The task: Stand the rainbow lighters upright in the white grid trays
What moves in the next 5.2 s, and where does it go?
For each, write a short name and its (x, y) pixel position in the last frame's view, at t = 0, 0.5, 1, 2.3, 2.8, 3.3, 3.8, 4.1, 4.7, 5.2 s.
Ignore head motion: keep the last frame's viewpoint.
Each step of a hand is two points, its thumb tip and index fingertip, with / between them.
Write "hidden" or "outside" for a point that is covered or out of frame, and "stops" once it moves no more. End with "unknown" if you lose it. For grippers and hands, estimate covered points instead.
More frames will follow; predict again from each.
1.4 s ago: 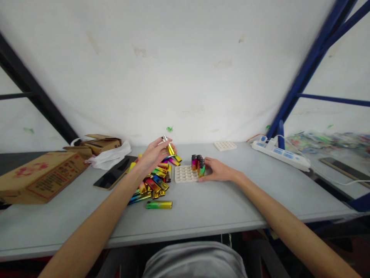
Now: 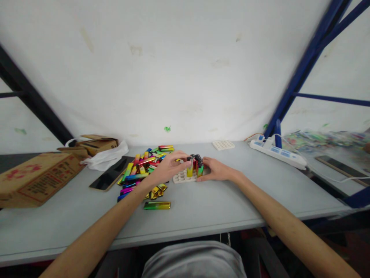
red and gold lighter: (165, 147) (165, 147) (165, 147) (170, 140) (171, 154) (176, 164) (180, 165) (186, 166) (193, 167) (194, 168)
left hand: (192, 164)/(194, 163) (195, 167)/(198, 165) (194, 166)/(197, 165) (172, 142)/(169, 134) (177, 149)/(176, 149) (180, 157)/(177, 168) (186, 157)/(186, 163) (193, 169)/(194, 166) (195, 170)/(198, 166) (195, 172)/(196, 163)

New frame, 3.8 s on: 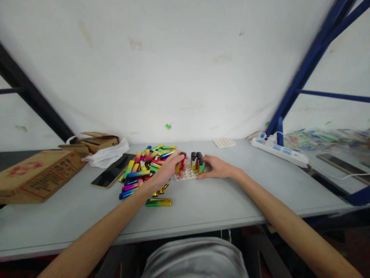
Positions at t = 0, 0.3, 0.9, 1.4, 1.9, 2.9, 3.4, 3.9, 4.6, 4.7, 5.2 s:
red and gold lighter: (180, 162) (187, 163) (194, 165) (195, 165) (194, 166) (194, 166) (194, 166) (194, 166) hidden hidden hidden
green and gold lighter: (159, 202) (159, 202) (159, 202) (159, 202) (159, 202) (174, 149) (175, 156) (176, 157) (194, 168) (194, 168) (197, 168)
left hand: (186, 155)/(186, 161) (194, 166)/(195, 164) (196, 168)/(198, 163) (196, 169)/(196, 161) (172, 184)/(171, 183) (180, 140)/(176, 142) (179, 144)/(181, 159) (180, 149)/(179, 161) (196, 170)/(198, 165) (197, 170)/(198, 165) (199, 171)/(202, 166)

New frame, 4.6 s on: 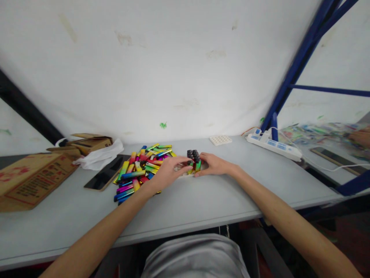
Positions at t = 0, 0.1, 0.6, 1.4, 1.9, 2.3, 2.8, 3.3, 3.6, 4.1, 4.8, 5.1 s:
red and gold lighter: hidden hidden hidden hidden (156, 145) (177, 159) (173, 156) (169, 158) (170, 158) (181, 161) stops
left hand: (192, 168)/(194, 163) (193, 168)/(194, 163) (196, 170)/(198, 164) (152, 154)/(148, 156) (162, 147)/(160, 144) (180, 157)/(179, 158) (180, 154)/(181, 159) (174, 153)/(171, 163) (175, 151)/(174, 161) (184, 157)/(185, 156) (176, 159)/(179, 149) (161, 155)/(162, 155)

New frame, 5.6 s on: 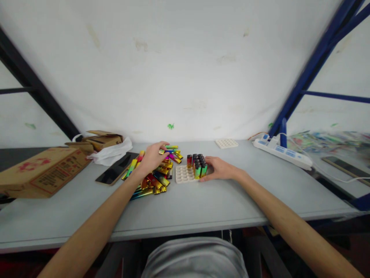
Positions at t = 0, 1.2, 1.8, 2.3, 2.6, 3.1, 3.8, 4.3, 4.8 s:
blue and gold lighter: (164, 151) (174, 156) (179, 157) (190, 162) stops
silver and gold lighter: hidden hidden hidden hidden hidden hidden hidden (164, 153) (165, 145)
left hand: (169, 153)/(170, 146) (176, 149)/(175, 160) (182, 148)/(185, 155) (191, 162)/(193, 160) (190, 163)/(194, 161) (182, 157)/(186, 151) (161, 155)/(165, 156) (160, 155)/(165, 155) (166, 141)/(162, 142)

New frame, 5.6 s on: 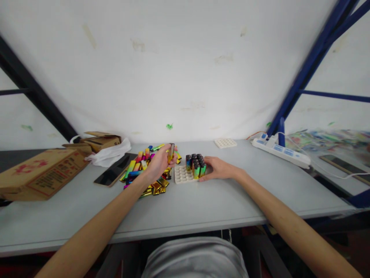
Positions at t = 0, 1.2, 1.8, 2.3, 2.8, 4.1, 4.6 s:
silver and gold lighter: (172, 153) (186, 163) (189, 166) stops
left hand: (174, 145)/(177, 151) (188, 160)/(188, 159) (190, 167)/(193, 165) (169, 151)/(173, 150) (174, 158)/(180, 158) (181, 153)/(179, 147) (174, 147)/(176, 158)

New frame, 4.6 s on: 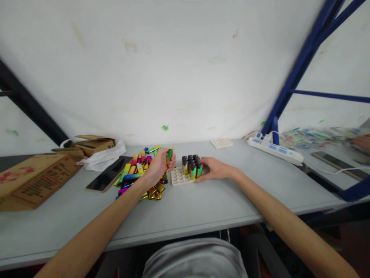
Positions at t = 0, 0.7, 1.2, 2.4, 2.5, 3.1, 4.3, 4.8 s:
green and gold lighter: (169, 157) (172, 160) (185, 169) stops
red and gold lighter: hidden hidden hidden hidden hidden (129, 162) (164, 154) (168, 162)
left hand: (170, 149)/(172, 160) (178, 152)/(179, 156) (187, 168)/(191, 164) (173, 158)/(166, 164) (154, 153)/(149, 159) (138, 158)/(133, 159) (170, 149)/(171, 154) (174, 156)/(167, 166)

